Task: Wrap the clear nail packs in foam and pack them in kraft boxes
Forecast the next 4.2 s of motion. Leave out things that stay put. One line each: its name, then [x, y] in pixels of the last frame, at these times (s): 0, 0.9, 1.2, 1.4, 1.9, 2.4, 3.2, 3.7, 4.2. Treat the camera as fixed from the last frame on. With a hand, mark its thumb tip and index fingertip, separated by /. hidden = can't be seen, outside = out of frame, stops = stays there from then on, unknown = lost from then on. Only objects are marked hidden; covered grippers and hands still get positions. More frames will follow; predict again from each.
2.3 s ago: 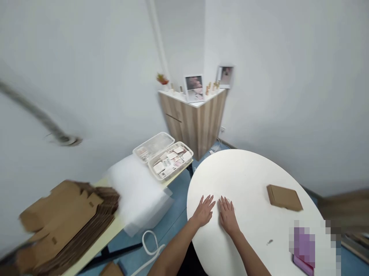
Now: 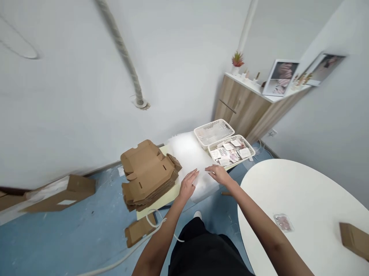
white foam sheet: [193, 163] [267, 200] [269, 205] [268, 201] [262, 193] [270, 200] [275, 203] stops
clear nail pack: [283, 222] [283, 222] [283, 222] [283, 222] [279, 214] [291, 222] [275, 224] [274, 222] hidden
left hand: [194, 181]/[200, 172] [270, 221]/[286, 219] [255, 224]/[265, 222] [247, 212]/[259, 212] [250, 221]/[261, 218] [257, 226]/[267, 228] [265, 213]/[261, 218] [266, 228]/[281, 229] [264, 224]/[277, 222]
right hand: [209, 172]/[204, 171] [318, 232]/[310, 224] [303, 254]/[295, 244] [297, 248]/[290, 236] [282, 224]/[285, 212] [293, 235]/[298, 218] [288, 238]/[285, 240] [282, 229]/[283, 233] [279, 235]/[275, 222]

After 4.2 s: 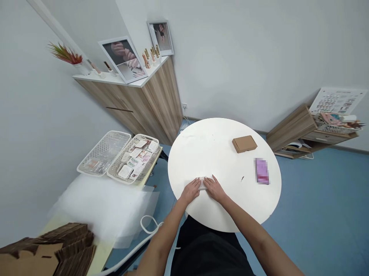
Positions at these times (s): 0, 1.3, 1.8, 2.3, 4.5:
white foam sheet: [199, 167] [197, 168] [200, 174] [200, 170] [205, 179]
left hand: [198, 190]/[203, 181] [199, 188]/[200, 177] [201, 188]/[201, 184] [197, 172]/[198, 170] [199, 191]/[200, 192]
right hand: [208, 189]/[202, 182] [201, 190]/[199, 177] [205, 190]/[202, 183] [204, 173]/[204, 171] [217, 201]/[210, 187]

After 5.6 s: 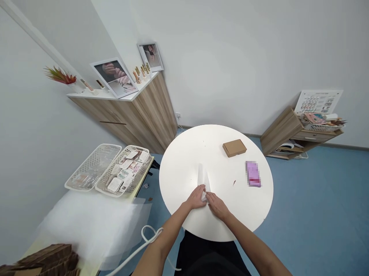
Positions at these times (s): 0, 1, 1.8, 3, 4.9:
white foam sheet: [203, 184] [202, 175] [205, 175] [213, 169] [213, 169]
left hand: [205, 202]/[207, 192] [197, 181]/[199, 176] [199, 180]/[201, 172] [184, 193]/[184, 184] outside
right hand: [211, 203]/[203, 195] [206, 179]/[204, 178] [205, 181]/[205, 175] [188, 171]/[186, 167] outside

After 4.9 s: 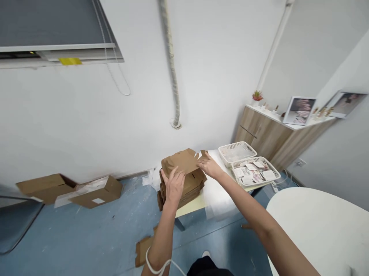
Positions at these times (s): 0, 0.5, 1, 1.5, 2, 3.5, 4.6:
foldable kraft box: [184, 163] [280, 183] [314, 248] [307, 252] [310, 249] [303, 246] [301, 250]
left hand: [183, 176]/[188, 175] [269, 201]/[278, 200] [291, 252]/[299, 259] [281, 254]/[290, 257] [307, 271]/[316, 274] [299, 266]/[309, 243] outside/[307, 248]
right hand: [202, 167]/[197, 167] [301, 206]/[289, 196] outside/[315, 273] outside outside [341, 271]/[333, 264] outside

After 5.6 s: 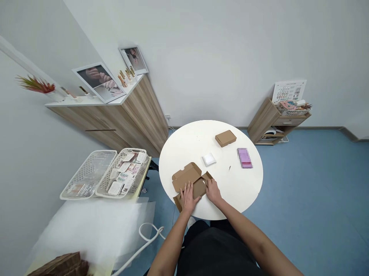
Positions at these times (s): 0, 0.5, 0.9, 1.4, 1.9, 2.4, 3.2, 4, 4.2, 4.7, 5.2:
right hand: [208, 187]/[205, 180] [212, 177]/[210, 173] [211, 178]/[210, 186] [207, 187]/[208, 186] [202, 192]/[202, 180] [204, 202]/[198, 180] [204, 201]/[198, 179] [203, 201]/[198, 179] [203, 201]/[198, 179] [203, 202]/[198, 179] [203, 197]/[194, 176]

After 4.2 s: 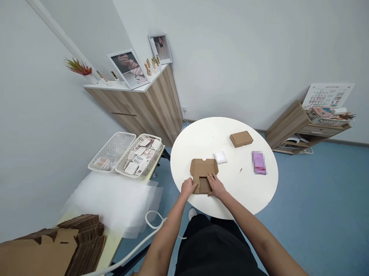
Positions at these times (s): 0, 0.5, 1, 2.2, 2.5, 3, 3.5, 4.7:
white foam sheet: [220, 157] [220, 157] [220, 157] [218, 157] [211, 164] [201, 179] [200, 181] [203, 174]
foldable kraft box: [203, 176] [203, 176] [201, 171] [199, 168] [200, 169] [202, 171] [203, 169] [205, 164]
left hand: [197, 183]/[193, 184] [193, 183]/[193, 181] [203, 188]/[199, 172] [202, 184]/[195, 167] [204, 185]/[195, 168] [204, 190]/[197, 170] [204, 187]/[199, 169] [193, 154]/[190, 152]
right hand: [208, 197]/[206, 175] [208, 197]/[206, 175] [208, 193]/[203, 171] [217, 156]/[223, 153] [210, 164]/[215, 158] [201, 184]/[200, 176] [201, 181]/[199, 175] [214, 149]/[215, 150]

